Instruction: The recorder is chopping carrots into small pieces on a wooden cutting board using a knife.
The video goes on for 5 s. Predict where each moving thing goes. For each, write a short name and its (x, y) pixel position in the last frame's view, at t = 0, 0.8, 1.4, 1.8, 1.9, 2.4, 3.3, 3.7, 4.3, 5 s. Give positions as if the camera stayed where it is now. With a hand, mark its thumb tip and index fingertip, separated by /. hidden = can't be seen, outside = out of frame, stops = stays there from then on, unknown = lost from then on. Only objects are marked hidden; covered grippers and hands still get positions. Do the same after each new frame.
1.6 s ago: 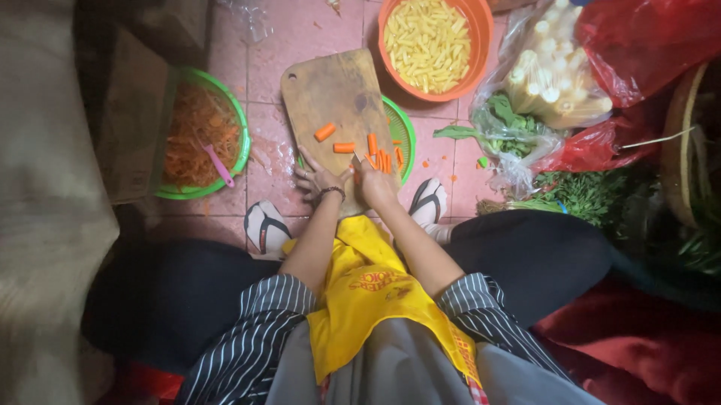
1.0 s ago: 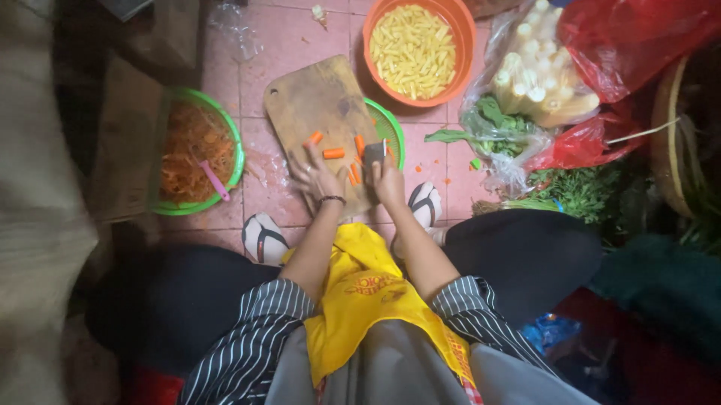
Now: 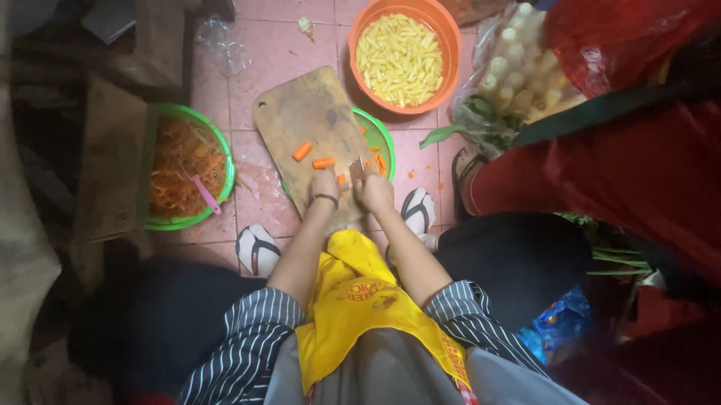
kitchen knife: (357, 171) (343, 171) (343, 175) (343, 171) (343, 172) (342, 178) (374, 160) (364, 166) (358, 166) (360, 161)
short carrot chunk: (323, 163) (323, 163) (323, 163) (323, 163) (323, 163) (323, 163) (329, 172) (350, 179) (356, 182) (354, 175)
left hand: (340, 177)/(329, 169) (339, 184)/(279, 166) (340, 182)/(281, 164) (339, 182)/(281, 163) (339, 182)/(282, 163) (341, 182)/(283, 164) (333, 174)/(337, 165) (348, 181)/(345, 168) (358, 186)/(352, 172) (351, 173)/(347, 172)
right hand: (357, 178)/(364, 177) (350, 185)/(352, 179) (346, 182)/(353, 179) (349, 182)/(353, 179) (347, 181)/(352, 179) (345, 185)/(351, 181) (377, 168)/(383, 168) (368, 176)/(374, 172) stops

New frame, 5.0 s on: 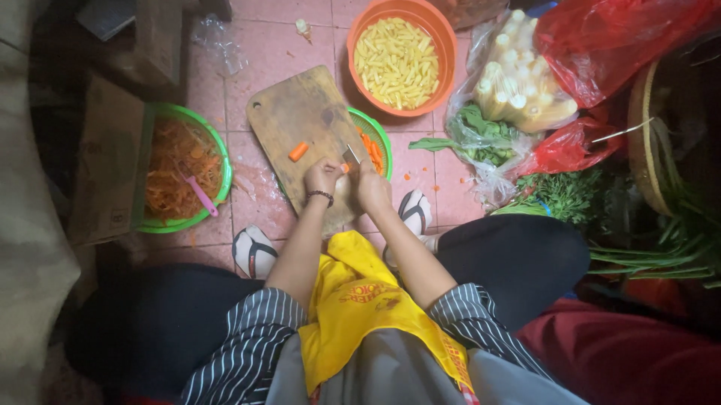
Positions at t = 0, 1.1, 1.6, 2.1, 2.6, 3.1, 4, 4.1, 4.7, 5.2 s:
kitchen knife: (351, 155) (352, 164) (351, 173) (346, 170) (338, 165) stops
short carrot chunk: (346, 168) (349, 171) (337, 191) (337, 180) (332, 180) (333, 177) (338, 179) (335, 177) (334, 174) (336, 171)
left hand: (344, 168)/(340, 168) (343, 172)/(342, 173) (333, 179)/(322, 173) (335, 185)/(327, 177) (331, 179)/(271, 157) (332, 181)/(275, 156) (334, 180)/(276, 156) stops
right hand: (361, 174)/(365, 169) (354, 181)/(358, 178) (353, 180)/(362, 171) (349, 181)/(355, 167) (339, 177)/(348, 172) (336, 181)/(343, 175) (341, 179)/(343, 171) stops

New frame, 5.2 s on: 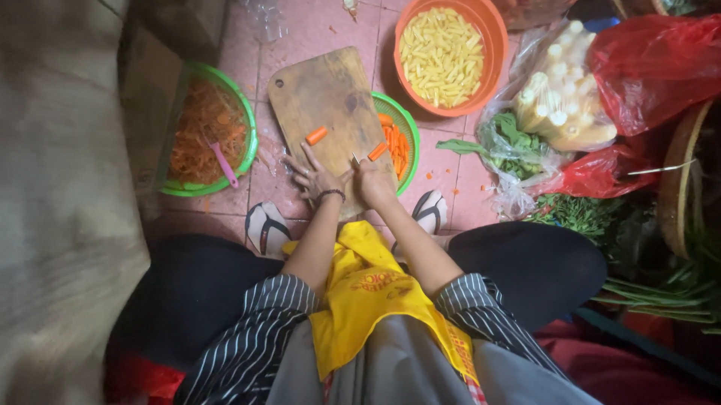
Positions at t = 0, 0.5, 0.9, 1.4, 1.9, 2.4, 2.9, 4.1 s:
kitchen knife: (356, 162) (388, 143) (379, 153) (374, 147) (360, 150) (359, 138) (361, 140) (357, 146)
short carrot chunk: (356, 168) (359, 165) (365, 144) (351, 152) stops
left hand: (353, 171)/(298, 140) (353, 159)/(322, 129) (358, 144)/(361, 134) (346, 152)/(344, 136) (346, 154)/(287, 131) (351, 155)/(292, 133) (350, 160)/(292, 138) (349, 163)/(294, 137)
right hand: (358, 172)/(363, 170) (387, 153)/(395, 149) (385, 161)/(394, 157) (372, 156)/(381, 154) (358, 156)/(368, 157) (353, 160)/(363, 154) (354, 156)/(367, 148) (359, 161)/(365, 157)

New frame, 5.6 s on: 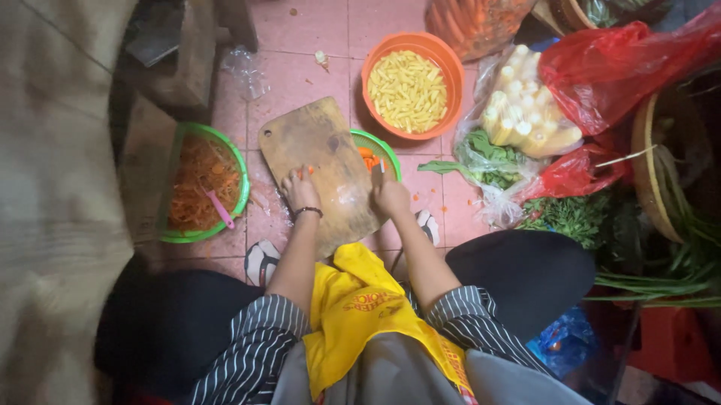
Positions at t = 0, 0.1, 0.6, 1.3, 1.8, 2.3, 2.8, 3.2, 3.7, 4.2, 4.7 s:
kitchen knife: (379, 173) (368, 178) (360, 174) (356, 172) (353, 178) (362, 177) (358, 177) (355, 177) (356, 183) (358, 185) (352, 184)
thick carrot chunk: (304, 172) (316, 175) (351, 182) (352, 186) (350, 188) (356, 188) (354, 190) (353, 190) (351, 195) (348, 200) (347, 193)
left hand: (312, 180)/(305, 165) (317, 180)/(312, 168) (352, 190)/(350, 178) (351, 186)/(346, 186) (352, 186)/(349, 186) (353, 188)/(349, 185) (353, 188)/(349, 187) (352, 189)/(350, 189) (354, 187)/(352, 186) (343, 197)/(301, 183) (349, 197)/(294, 179)
right hand: (378, 184)/(388, 178) (371, 188)/(378, 181) (360, 187)/(369, 179) (368, 189)/(369, 185) (362, 192)/(364, 188) (364, 192)/(370, 187) (363, 192)/(373, 190) (357, 193)/(367, 191) (363, 198)/(367, 194) (362, 195)/(370, 193) (353, 196)/(360, 193)

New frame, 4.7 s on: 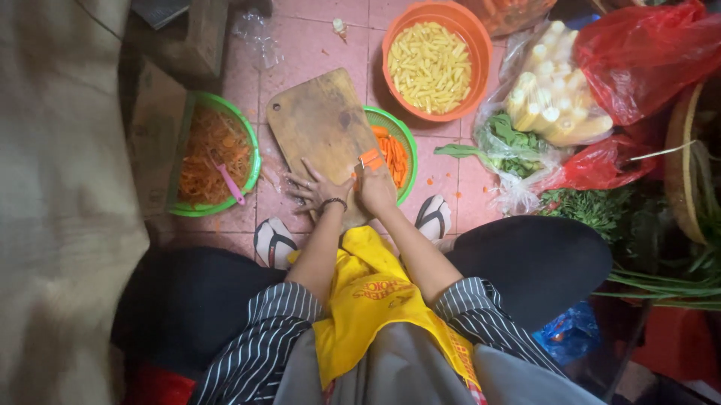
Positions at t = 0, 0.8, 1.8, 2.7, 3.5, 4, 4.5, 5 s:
kitchen knife: (360, 166) (365, 166) (396, 156) (374, 154) (361, 159) (368, 156) (362, 157) (375, 164)
thick carrot chunk: (355, 177) (357, 178) (368, 153) (352, 164) (358, 165) (358, 168) (359, 163) (361, 173)
left hand: (356, 180)/(299, 159) (355, 178)/(300, 157) (364, 170)/(356, 152) (352, 167)/(321, 139) (358, 168)/(306, 143) (357, 169)/(307, 141) (358, 170)/(310, 142) (357, 174)/(313, 143)
right hand: (361, 179)/(368, 176) (363, 174)/(371, 173) (392, 165)/(401, 156) (373, 165)/(381, 155) (364, 170)/(366, 164) (367, 166)/(374, 159) (365, 168)/(369, 163) (374, 171)/(383, 159)

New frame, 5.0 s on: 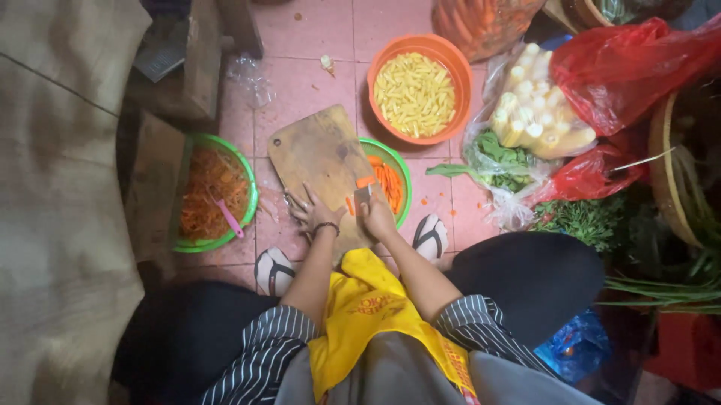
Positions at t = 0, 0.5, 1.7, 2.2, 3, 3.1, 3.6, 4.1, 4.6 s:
thick carrot chunk: (350, 206) (365, 181) (356, 211) (359, 213) (357, 209) stops
left hand: (347, 207)/(302, 181) (361, 187)/(364, 174) (354, 205)/(326, 190) (357, 207)/(316, 192) (357, 209)/(317, 193) (357, 209)/(319, 193) (354, 209)/(319, 193) stops
right hand: (362, 203)/(370, 191) (347, 217)/(355, 214) (365, 203)/(372, 190) (364, 207)/(368, 204) (362, 211)/(367, 207) (363, 210)/(367, 208) (365, 205)/(372, 199) stops

